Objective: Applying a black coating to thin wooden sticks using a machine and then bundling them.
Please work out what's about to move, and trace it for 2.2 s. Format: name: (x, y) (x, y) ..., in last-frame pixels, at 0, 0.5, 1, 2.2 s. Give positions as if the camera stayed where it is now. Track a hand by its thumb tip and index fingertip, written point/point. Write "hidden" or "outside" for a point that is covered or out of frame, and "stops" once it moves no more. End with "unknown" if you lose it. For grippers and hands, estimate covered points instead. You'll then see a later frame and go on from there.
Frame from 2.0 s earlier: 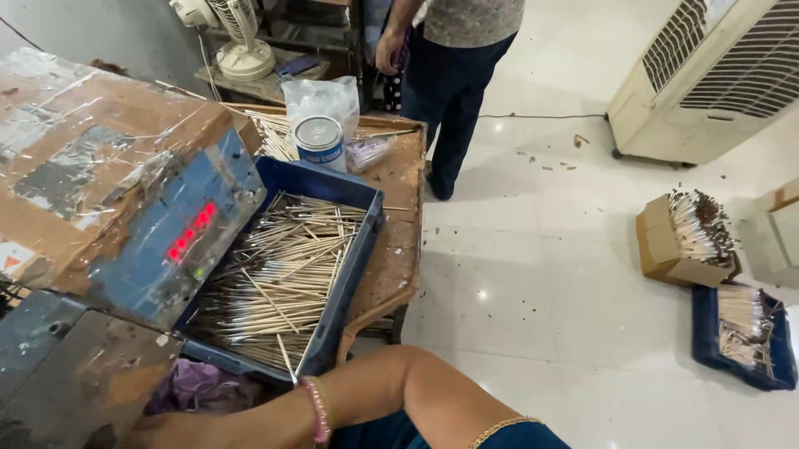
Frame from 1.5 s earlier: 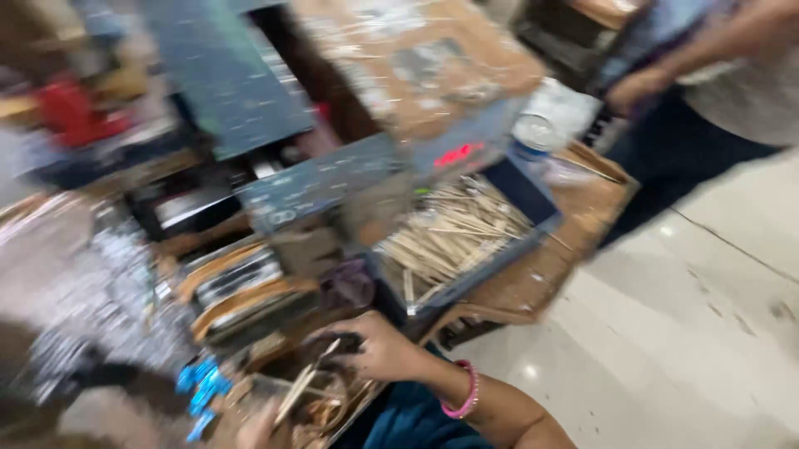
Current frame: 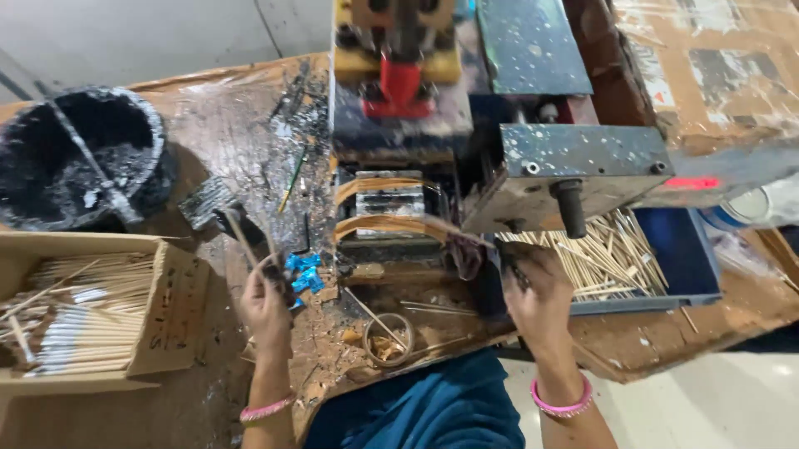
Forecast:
thin wooden stick: (456, 233) (424, 287) (373, 206) hidden
thin wooden stick: (245, 244) (385, 262) (302, 158) (423, 292)
left hand: (271, 270)/(281, 258) (358, 301)/(365, 307) (320, 198)/(323, 213) (369, 300)/(378, 294)
right hand: (508, 268)/(505, 251) (457, 287)/(452, 273) (433, 226)/(418, 204) (466, 291)/(459, 273)

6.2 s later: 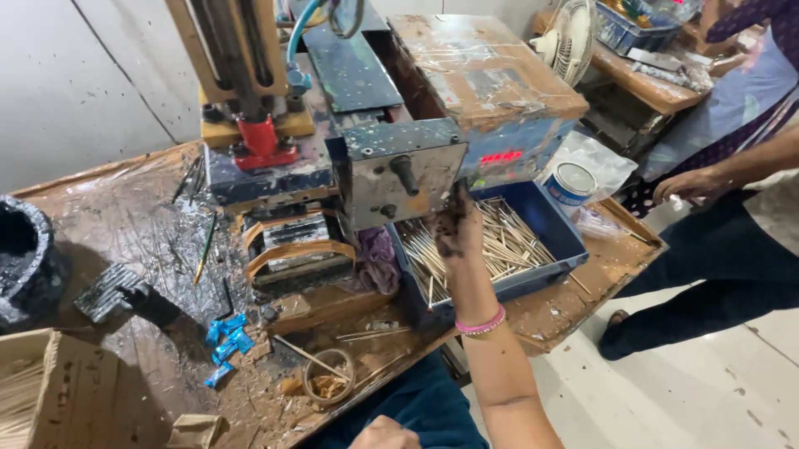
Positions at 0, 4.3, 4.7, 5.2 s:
black squeeze bottle: (151, 304) (154, 197) (148, 318) (148, 333)
small folded cardboard piece: (197, 432) (197, 432) (197, 432) (174, 424)
left hand: outside/(392, 447) (177, 210)/(151, 197) (171, 317)/(130, 310) outside/(153, 408)
right hand: (464, 185)/(447, 190) outside outside/(244, 446) outside

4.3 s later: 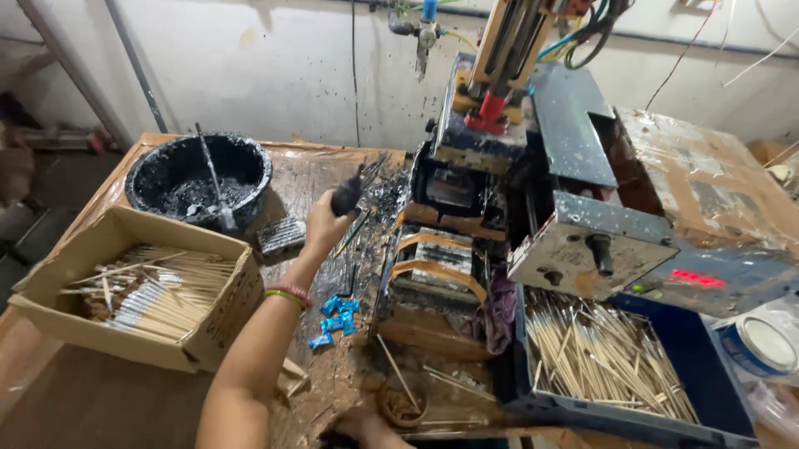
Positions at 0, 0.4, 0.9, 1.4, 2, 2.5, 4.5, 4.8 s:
black squeeze bottle: (346, 196) (290, 282) (285, 294) stops
small folded cardboard piece: (292, 377) (292, 377) (282, 384) (290, 391) (288, 349) (359, 308) (348, 320) (348, 320)
left hand: (356, 212)/(343, 195) (306, 290)/(283, 270) (251, 391)/(270, 359) (278, 391)/(291, 364) (278, 353)/(269, 334) (350, 321)/(349, 300) unknown
right hand: outside outside/(312, 434) outside/(309, 437) outside/(319, 448) outside/(320, 446) outside/(329, 447) (272, 443)/(268, 421) (286, 401)/(276, 383)

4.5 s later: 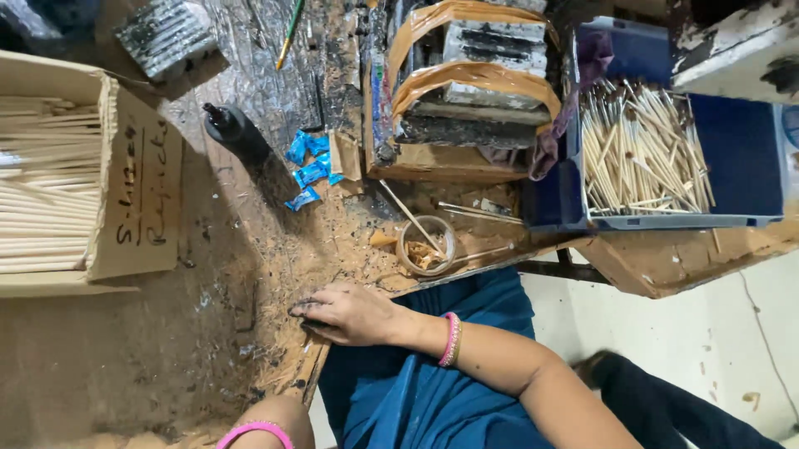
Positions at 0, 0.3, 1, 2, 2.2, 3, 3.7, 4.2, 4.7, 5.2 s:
blue wrapped candy: hidden hidden (401, 282) (481, 307) (483, 306) (506, 309) (580, 396) (592, 395) (603, 394) (465, 301)
right hand: (313, 333)/(298, 313) (315, 292)/(294, 278) (414, 278)/(397, 253) (492, 310)/(489, 292) (492, 311)/(490, 295) (527, 307)/(533, 301) (589, 404)/(588, 398) unknown

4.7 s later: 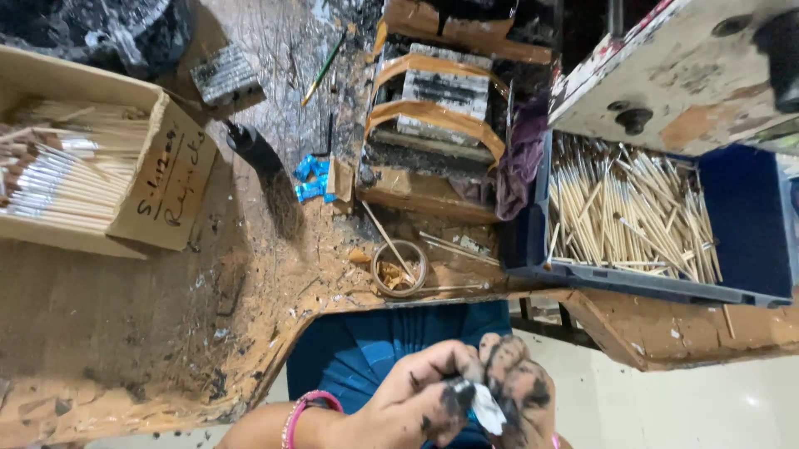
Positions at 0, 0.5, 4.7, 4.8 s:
blue wrapped candy: (484, 407) (398, 311) hidden hidden
left hand: (456, 406)/(469, 400) (388, 289)/(405, 278) outside outside
right hand: (489, 425)/(489, 423) (412, 335)/(408, 317) unknown

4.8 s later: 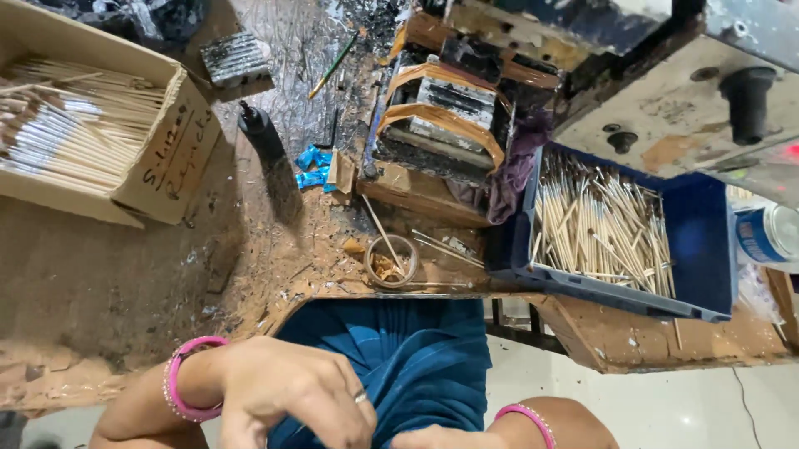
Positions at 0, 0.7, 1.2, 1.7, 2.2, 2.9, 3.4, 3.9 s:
brown tape roll: (391, 261) (391, 261) (391, 261) (379, 263) (392, 252) (425, 224) (416, 251) (379, 298)
thin wooden stick: (383, 233) (361, 223) (439, 227) (421, 232) stops
left hand: outside (344, 262)/(355, 238) (346, 257)/(354, 241) (350, 245)/(353, 237) (357, 210)/(365, 207) (348, 246)/(345, 214) (321, 216)/(334, 206) (328, 222)/(335, 209)
right hand: outside (384, 257)/(385, 228) (452, 257)/(454, 237) (393, 284)/(407, 245) (402, 281)/(417, 238) (454, 248)/(457, 213) (441, 262)/(444, 237) (394, 271)/(392, 265)

